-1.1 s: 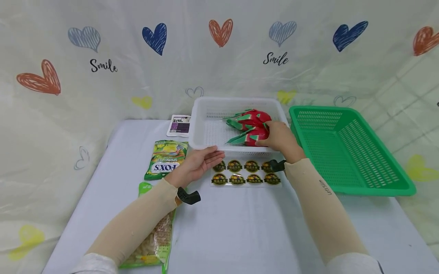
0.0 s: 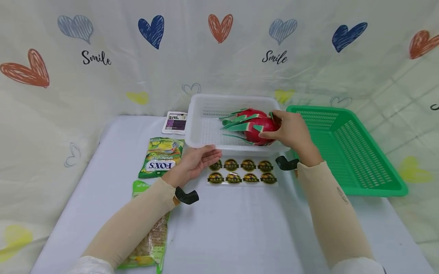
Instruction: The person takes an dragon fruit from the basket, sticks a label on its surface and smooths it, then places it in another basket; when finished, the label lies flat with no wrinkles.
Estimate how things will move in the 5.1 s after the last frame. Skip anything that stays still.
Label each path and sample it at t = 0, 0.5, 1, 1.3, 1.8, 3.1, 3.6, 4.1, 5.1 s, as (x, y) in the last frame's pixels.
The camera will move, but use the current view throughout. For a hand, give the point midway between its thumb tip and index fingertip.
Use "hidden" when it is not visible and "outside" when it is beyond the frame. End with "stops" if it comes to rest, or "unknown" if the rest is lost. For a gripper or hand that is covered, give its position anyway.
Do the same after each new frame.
red dragon fruit: (259, 130) (265, 132) (271, 156) (269, 181) (260, 211) (248, 216) (260, 221) stops
sheet of gold labels: (242, 172) (242, 172) (242, 172) (242, 172) (242, 172) (242, 172) (242, 172) (243, 172) (258, 177)
round gold and black label: (215, 165) (215, 165) (215, 165) (215, 165) (215, 165) (215, 165) (215, 165) (215, 165) (232, 167)
round gold and black label: (231, 164) (231, 164) (231, 164) (231, 164) (231, 164) (231, 164) (231, 164) (231, 164) (248, 169)
left hand: (221, 146) (220, 146) (221, 146) (221, 147) (221, 147) (220, 147) (215, 156) (216, 162) (233, 168)
right hand: (272, 126) (280, 128) (285, 152) (282, 176) (270, 205) (254, 209) (265, 196) (280, 186) (255, 168)

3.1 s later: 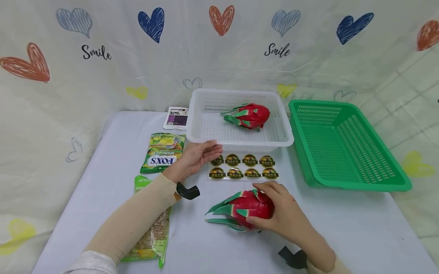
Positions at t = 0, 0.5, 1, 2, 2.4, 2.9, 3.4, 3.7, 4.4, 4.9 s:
red dragon fruit: (249, 209) (264, 215) stops
sheet of gold labels: (244, 167) (244, 167) (245, 168) (260, 173) (262, 171) (263, 173) (263, 175) (262, 174) (258, 173) (263, 173)
round gold and black label: (217, 160) (217, 160) (217, 160) (234, 162) (236, 162) (237, 164) (238, 165) (239, 168) (263, 171) (270, 203)
round gold and black label: (233, 160) (233, 160) (233, 160) (250, 164) hidden hidden hidden hidden (249, 164) (252, 165)
left hand: (222, 142) (216, 151) (217, 157) (235, 162) (237, 162) (237, 162) (237, 163) (235, 162) (232, 164) (269, 209)
right hand: (255, 203) (266, 191) (282, 181) (257, 163) (250, 162) (250, 164) (250, 166) (252, 167) (277, 172) (284, 205)

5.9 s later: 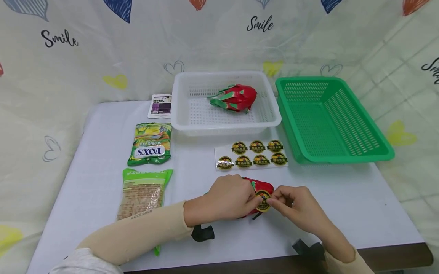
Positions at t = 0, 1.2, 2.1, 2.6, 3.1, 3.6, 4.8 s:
red dragon fruit: (252, 196) (252, 196) (252, 196) (252, 196) (252, 196) (255, 204) (306, 200)
round gold and black label: (263, 201) (262, 199) (262, 199) (262, 198) (261, 200) (262, 200) (324, 197)
left hand: (257, 206) (256, 200) (257, 205) (252, 200) (251, 194) (277, 146) (307, 142)
right hand: (275, 205) (277, 196) (279, 205) (279, 204) (273, 193) (253, 199) (311, 196)

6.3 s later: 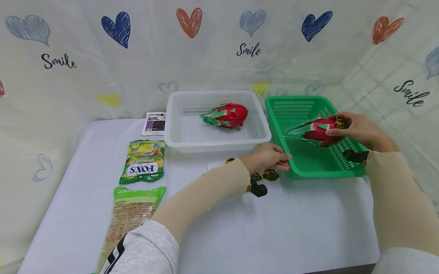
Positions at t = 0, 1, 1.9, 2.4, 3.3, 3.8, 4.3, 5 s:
red dragon fruit: (322, 131) (309, 131) (309, 131) (309, 131) (310, 125) stops
round gold and black label: (340, 123) (324, 122) (325, 123) (324, 122) (318, 115) stops
left hand: (296, 157) (296, 157) (295, 156) (296, 156) (275, 157) (221, 149) (203, 143) (204, 143)
right hand: (336, 123) (322, 122) (325, 122) (327, 122) (329, 123) (315, 126) (288, 126) (246, 109)

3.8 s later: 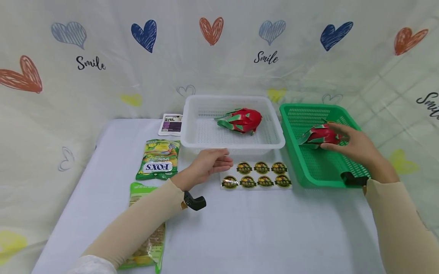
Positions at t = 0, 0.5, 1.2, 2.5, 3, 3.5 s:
red dragon fruit: (243, 120) (243, 120) (243, 120) (249, 118) (260, 113) (272, 137)
left hand: (234, 152) (217, 146) stops
right hand: (331, 134) (302, 134) (261, 115) (254, 113) (267, 108) (281, 133)

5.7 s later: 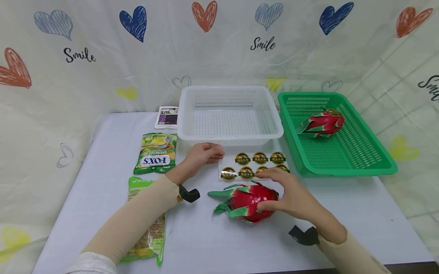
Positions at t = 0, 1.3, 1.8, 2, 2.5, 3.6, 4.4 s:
round gold and black label: (242, 158) (247, 161) (247, 162) (248, 162) (254, 161) (264, 182) (267, 194)
left hand: (227, 149) (245, 162) (246, 161) (246, 160) (240, 156) (261, 186) (261, 191)
right hand: (261, 190) (261, 159) (259, 159) (258, 159) (264, 158) (276, 185) (278, 195)

